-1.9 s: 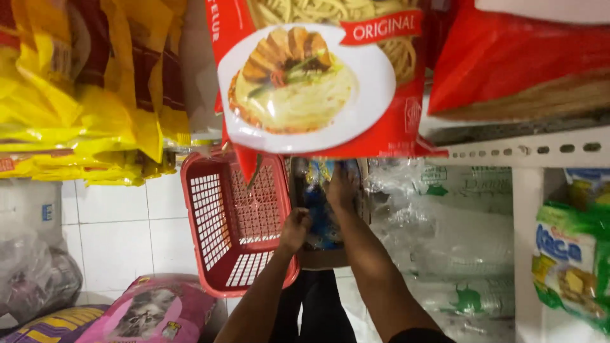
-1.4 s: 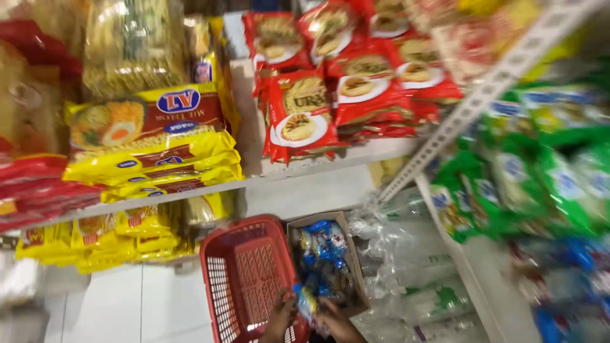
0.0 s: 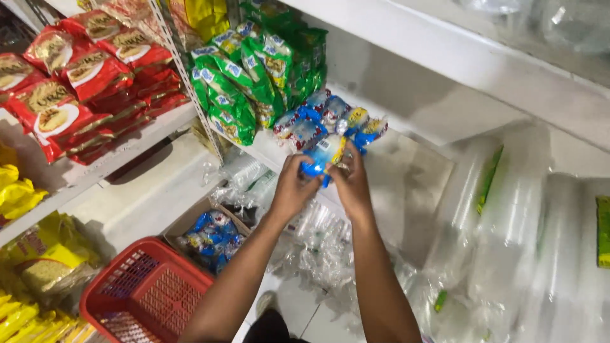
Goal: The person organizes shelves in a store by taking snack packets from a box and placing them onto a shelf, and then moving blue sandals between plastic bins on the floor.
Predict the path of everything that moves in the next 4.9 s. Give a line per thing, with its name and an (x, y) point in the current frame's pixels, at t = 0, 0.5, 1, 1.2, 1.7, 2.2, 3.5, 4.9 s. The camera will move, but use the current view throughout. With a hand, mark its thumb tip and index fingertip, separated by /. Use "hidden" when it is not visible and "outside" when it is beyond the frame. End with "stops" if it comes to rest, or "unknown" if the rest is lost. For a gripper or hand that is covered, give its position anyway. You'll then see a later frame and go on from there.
blue and yellow snack packet: (324, 154) (336, 91) (331, 80) (320, 106) stops
blue and yellow snack packet: hidden hidden hidden hidden hidden hidden (177, 293) (304, 124)
left hand: (320, 179)/(311, 162) (326, 104)/(326, 96) (335, 98)/(335, 87) (313, 135)/(312, 118) (240, 268)/(238, 267) (197, 291)/(199, 289) (171, 261)/(173, 255) (299, 131)/(290, 110)
right hand: (329, 166)/(346, 143) (337, 102)/(344, 94) (349, 94)/(351, 90) (332, 125)/(331, 120) (258, 257)/(256, 259) (226, 275)/(228, 276) (186, 267)/(188, 254) (309, 115)/(316, 97)

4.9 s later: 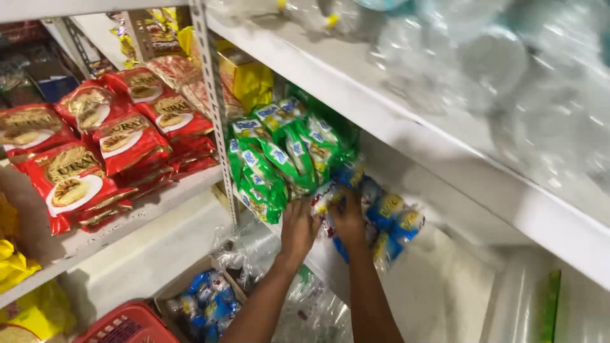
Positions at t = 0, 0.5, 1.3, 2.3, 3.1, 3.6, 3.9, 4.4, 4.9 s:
blue and yellow snack packet: hidden hidden hidden hidden outside outside (283, 307) (368, 182) (374, 191)
left hand: (319, 210)/(312, 190) (310, 248)/(305, 219) outside outside outside/(185, 342) outside/(218, 329) (277, 327)/(272, 296) (361, 200)/(348, 177) (365, 216)/(367, 198)
right hand: (331, 192)/(340, 174) (328, 230)/(331, 214) outside (228, 288)/(228, 299) (236, 338)/(229, 340) (242, 339)/(242, 341) (302, 297)/(296, 299) (368, 182)/(374, 179) (380, 189)/(391, 185)

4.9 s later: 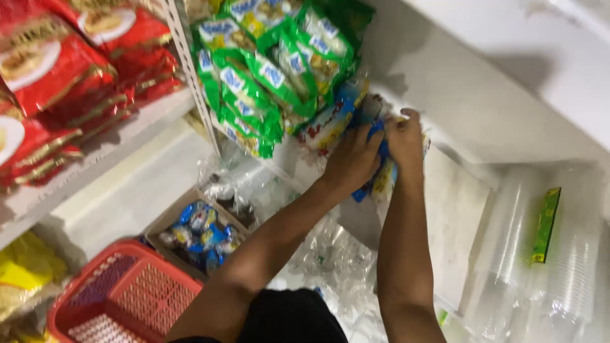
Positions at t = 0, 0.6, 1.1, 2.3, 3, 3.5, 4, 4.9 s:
blue and yellow snack packet: (376, 119) (391, 113) stops
blue and yellow snack packet: hidden hidden (214, 258) (281, 229) (348, 146) (355, 151) stops
left hand: (375, 157)/(379, 134) (221, 301)/(220, 295) (201, 284)/(200, 278) (263, 261)/(262, 247) (348, 170)/(346, 147) (292, 228)/(290, 217) (181, 327)/(180, 321) (195, 294)/(192, 288)
right hand: (390, 119)/(403, 113) (240, 271)/(239, 274) (214, 272)/(210, 262) (279, 255)/(292, 235) (356, 164)/(369, 142) (310, 224)/(309, 222) (206, 308)/(205, 308) (196, 250)/(187, 243)

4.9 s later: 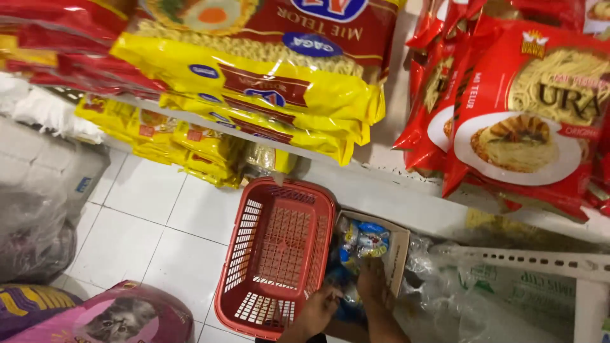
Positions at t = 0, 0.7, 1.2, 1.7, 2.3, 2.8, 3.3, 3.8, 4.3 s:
blue and yellow snack packet: hidden (325, 310) outside outside outside outside outside stops
left hand: (336, 302)/(339, 296) (299, 338)/(297, 305) outside outside outside outside outside (342, 342)/(346, 336) (345, 299)/(346, 293)
right hand: (363, 264)/(364, 251) outside/(341, 328) outside outside outside outside outside outside (333, 286)/(337, 279)

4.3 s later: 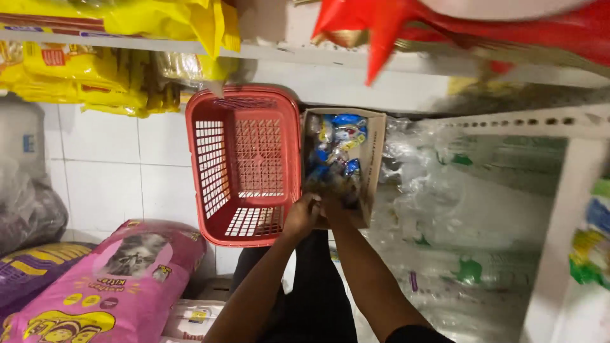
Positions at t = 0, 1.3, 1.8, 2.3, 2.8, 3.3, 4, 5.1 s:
blue and yellow snack packet: (329, 183) (410, 340) outside outside outside stops
left hand: (316, 208)/(317, 202) outside outside outside outside (303, 234)/(304, 226) (301, 221)/(303, 212) (291, 264)/(292, 244)
right hand: (311, 198)/(313, 191) outside outside outside outside (339, 245)/(338, 243) (308, 175)/(310, 164) (330, 268)/(323, 262)

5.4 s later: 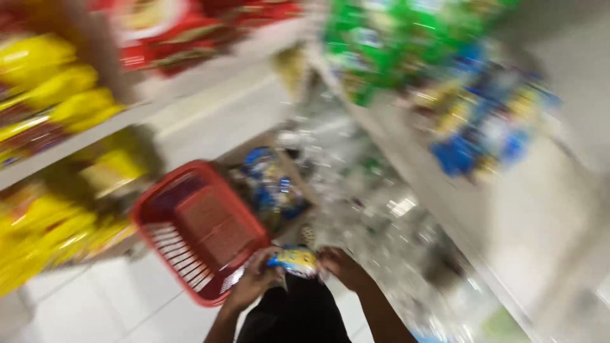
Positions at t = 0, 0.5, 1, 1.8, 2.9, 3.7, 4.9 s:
blue and yellow snack packet: (295, 260) (522, 166) (492, 51) (515, 51) (515, 51) (515, 51) hidden
blue and yellow snack packet: hidden hidden hidden hidden (266, 201) (478, 99) (490, 147)
left hand: (281, 272)/(282, 252) (499, 204)/(513, 177) (511, 93)/(522, 60) (298, 205)/(297, 199) (244, 214)/(234, 206) (495, 111)/(488, 74) (290, 195)/(283, 193)
right hand: (318, 263)/(313, 258) (550, 172)/(584, 157) (513, 53)/(533, 30) (324, 192)/(319, 198) (268, 196)/(263, 184) (558, 79)/(581, 56) (296, 185)/(295, 186)

